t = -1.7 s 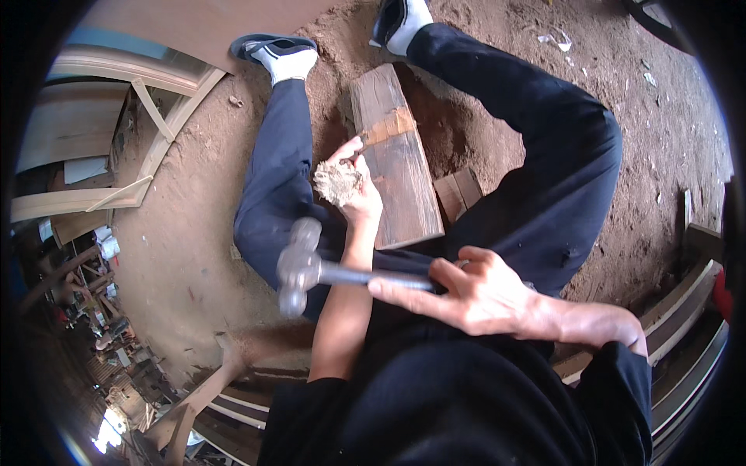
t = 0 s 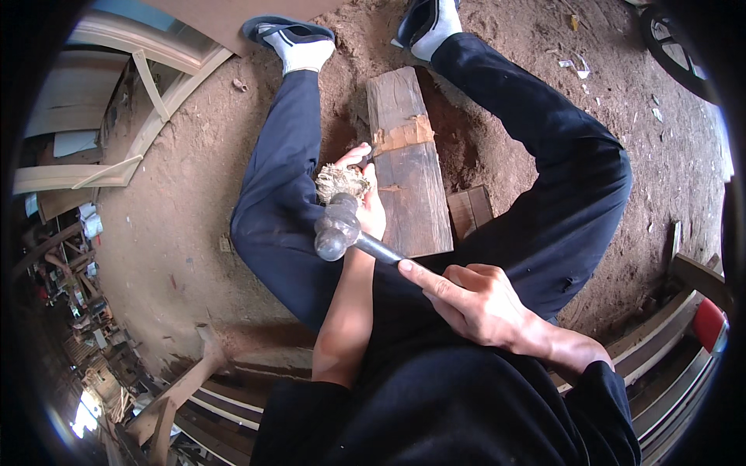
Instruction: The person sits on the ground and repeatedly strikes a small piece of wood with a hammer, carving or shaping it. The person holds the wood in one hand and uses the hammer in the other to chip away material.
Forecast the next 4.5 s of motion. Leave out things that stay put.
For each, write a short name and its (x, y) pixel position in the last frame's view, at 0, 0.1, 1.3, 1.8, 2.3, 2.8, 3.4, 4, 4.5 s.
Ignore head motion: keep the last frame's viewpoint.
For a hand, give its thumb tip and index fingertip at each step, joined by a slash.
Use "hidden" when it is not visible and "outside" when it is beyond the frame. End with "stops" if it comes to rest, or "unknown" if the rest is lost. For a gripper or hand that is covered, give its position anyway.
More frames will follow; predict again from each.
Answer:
ball-peen hammer: (371, 246) (369, 247) (344, 249) (344, 279) (326, 302) (326, 293) (346, 258) (366, 218) (345, 242)
chisel with frayed wooden handle: (346, 179) (347, 179) (342, 167) (351, 169) (342, 176) (340, 173) (346, 174) (341, 162) (338, 163)
right hand: (440, 298)/(407, 265) (439, 300)/(404, 267) (439, 301)/(386, 268) (437, 312)/(387, 300) (436, 318)/(383, 309) (430, 328)/(381, 309) (440, 310)/(390, 279) (444, 281)/(395, 239) (443, 293)/(387, 259)

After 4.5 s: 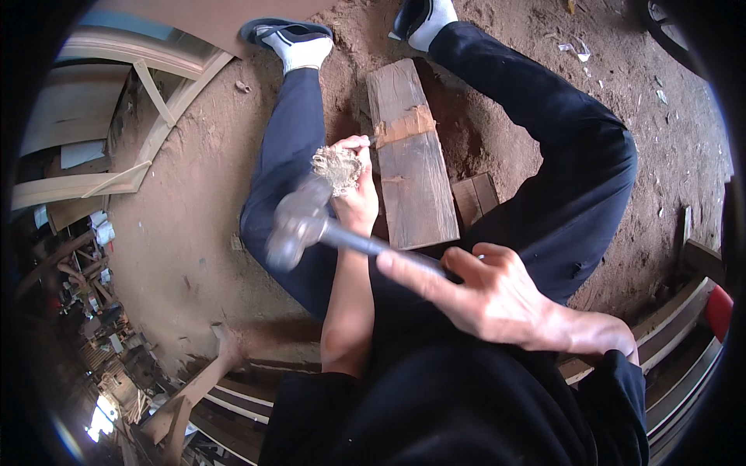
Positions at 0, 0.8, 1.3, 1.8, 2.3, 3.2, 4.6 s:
ball-peen hammer: (347, 240) (359, 223) (336, 261) (362, 232) (357, 225) (369, 211) (379, 195)
chisel with frayed wooden handle: (342, 164) (342, 161) (341, 166) (344, 171) (347, 161) (347, 159) (348, 145)
right hand: (448, 288)/(389, 255) (443, 288)/(386, 254) (448, 290)/(383, 261) (449, 277)/(393, 239) (448, 280)/(393, 253) (450, 271)/(398, 242) (443, 243)/(413, 202)

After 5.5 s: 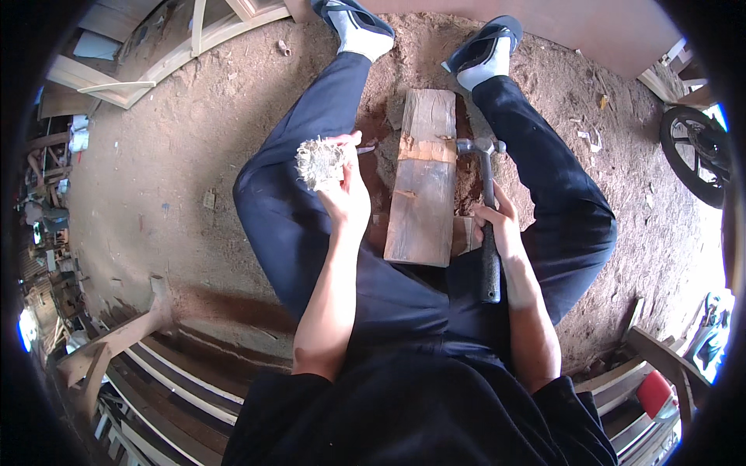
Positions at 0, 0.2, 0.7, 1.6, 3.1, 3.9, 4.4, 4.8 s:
ball-peen hammer: (488, 198) (488, 189) (487, 189) (485, 191) (402, 238) (380, 277) (399, 225) (366, 268)
chisel with frayed wooden handle: (328, 161) (347, 173) (431, 188) (400, 175) (394, 169) (383, 173) stops
left hand: (356, 149)/(351, 140) (380, 164)/(364, 150) (461, 190)/(449, 179) (434, 173)/(412, 167) (418, 162)/(412, 154) (409, 160)/(397, 161) (411, 158)/(400, 158) (417, 162)/(404, 158)
right hand: (477, 207)/(481, 176) (477, 202)/(482, 173) (475, 202)/(484, 177) (474, 207)/(482, 181) (454, 295)/(434, 259) (446, 324)/(426, 289) (455, 304)/(431, 255) (445, 322)/(418, 282)

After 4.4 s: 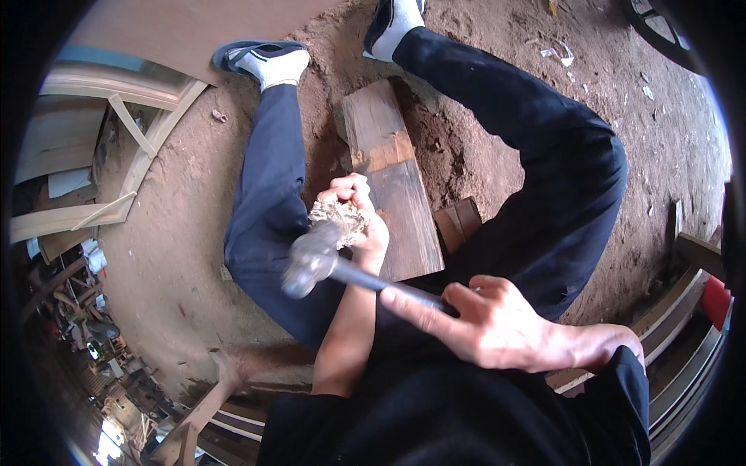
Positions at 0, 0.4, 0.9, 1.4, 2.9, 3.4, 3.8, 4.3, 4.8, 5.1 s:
ball-peen hammer: (357, 277) (331, 337) (354, 266) (346, 315) (358, 286) (367, 259) (360, 280) (445, 162) (465, 166) (463, 166)
chisel with frayed wooden handle: (340, 213) (345, 212) (343, 204) (342, 203) (347, 199) (346, 197) (346, 196) (305, 205) (376, 216) (388, 212)
left hand: (360, 186)/(350, 191) (369, 186)/(354, 189) (364, 183)/(352, 184) (361, 180)/(353, 181) (364, 171)/(355, 173) (364, 171)/(358, 175) (363, 168)/(357, 171) (316, 181)/(311, 185) (392, 184)/(381, 189) (410, 188)/(397, 196)
right hand: (448, 326)/(392, 301) (437, 352)/(372, 344) (443, 321)/(382, 295) (447, 319)/(387, 301) (452, 304)/(396, 288) (458, 301)/(407, 281) (450, 300)/(402, 284) (457, 227)/(455, 168) (460, 197)/(473, 152) (459, 198)/(470, 157)

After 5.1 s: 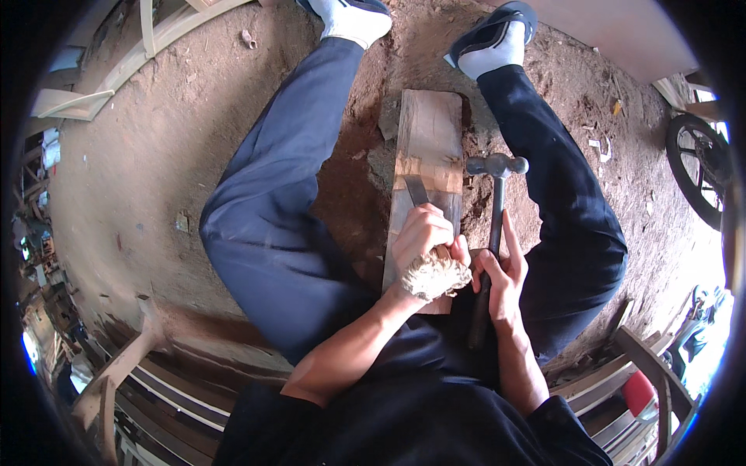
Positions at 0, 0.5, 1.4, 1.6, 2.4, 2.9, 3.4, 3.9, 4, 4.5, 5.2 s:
ball-peen hammer: (498, 221) (496, 221) (538, 321) (528, 286) (607, 317) (543, 272) (601, 294) (542, 288) (562, 271) (596, 345) (559, 304)
chisel with frayed wooden handle: (429, 247) (419, 242) (438, 225) (452, 205) (460, 186) (465, 186) (463, 191) (461, 192) (460, 190) (455, 195) (460, 190)
left hand: (460, 232)/(449, 238) (451, 228)/(439, 238) (475, 223)/(455, 216) (478, 202)/(462, 203) (505, 197)/(456, 159) (509, 212)/(460, 155) (506, 205)/(469, 169) (501, 207)/(469, 176) (498, 203)/(466, 173) (497, 201)/(456, 174) (500, 201)/(467, 175)
right hand: (484, 251)/(504, 214) (483, 248)/(503, 215) (510, 352)/(537, 319) (512, 332)/(529, 300) (555, 343)/(599, 304) (538, 331)/(565, 286) (552, 338)/(581, 296) (535, 336)/(555, 301) (545, 327)/(573, 287) (543, 374)/(550, 348) (526, 347)/(537, 307)

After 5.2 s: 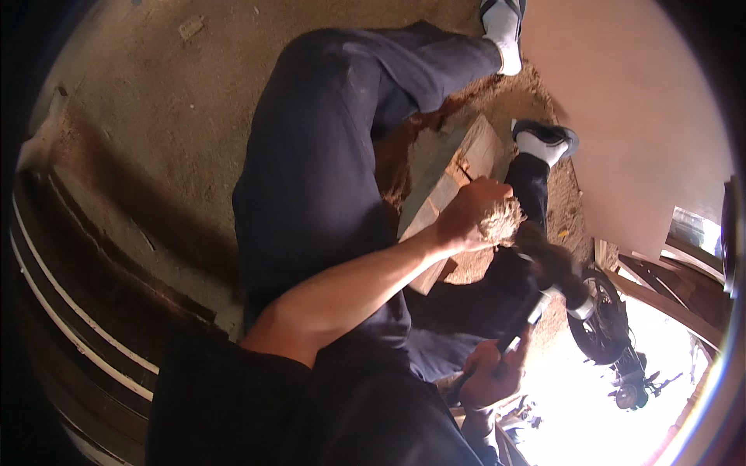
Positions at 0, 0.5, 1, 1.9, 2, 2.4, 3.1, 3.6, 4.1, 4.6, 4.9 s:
ball-peen hammer: (532, 317) (510, 291) (547, 339) (567, 347) (521, 298) (531, 291) (553, 329) (517, 294) (520, 307) (489, 268) (493, 268)
chisel with frayed wooden handle: (491, 209) (486, 205) (493, 210) (495, 208) (494, 204) (492, 205) (494, 201) (489, 204) (485, 209) (438, 193) (429, 179)
left hand: (510, 234)/(508, 204) (508, 229)/(508, 201) (506, 231)/(513, 197) (510, 233)/(517, 199) (509, 233)/(514, 199) (502, 232)/(514, 197) (509, 226)/(515, 191) (504, 228)/(506, 203) (503, 231)/(498, 211) (473, 190)/(468, 180) (454, 177)/(459, 170)
right hand: (489, 344)/(514, 314) (487, 335)/(511, 311) (501, 333)/(510, 314) (512, 331)/(497, 337) (501, 322)/(494, 323) (509, 332)/(513, 313) (500, 332)/(515, 312) (492, 326)/(512, 304) (495, 327)/(526, 305) (473, 292)/(492, 272) (467, 301)/(495, 273)

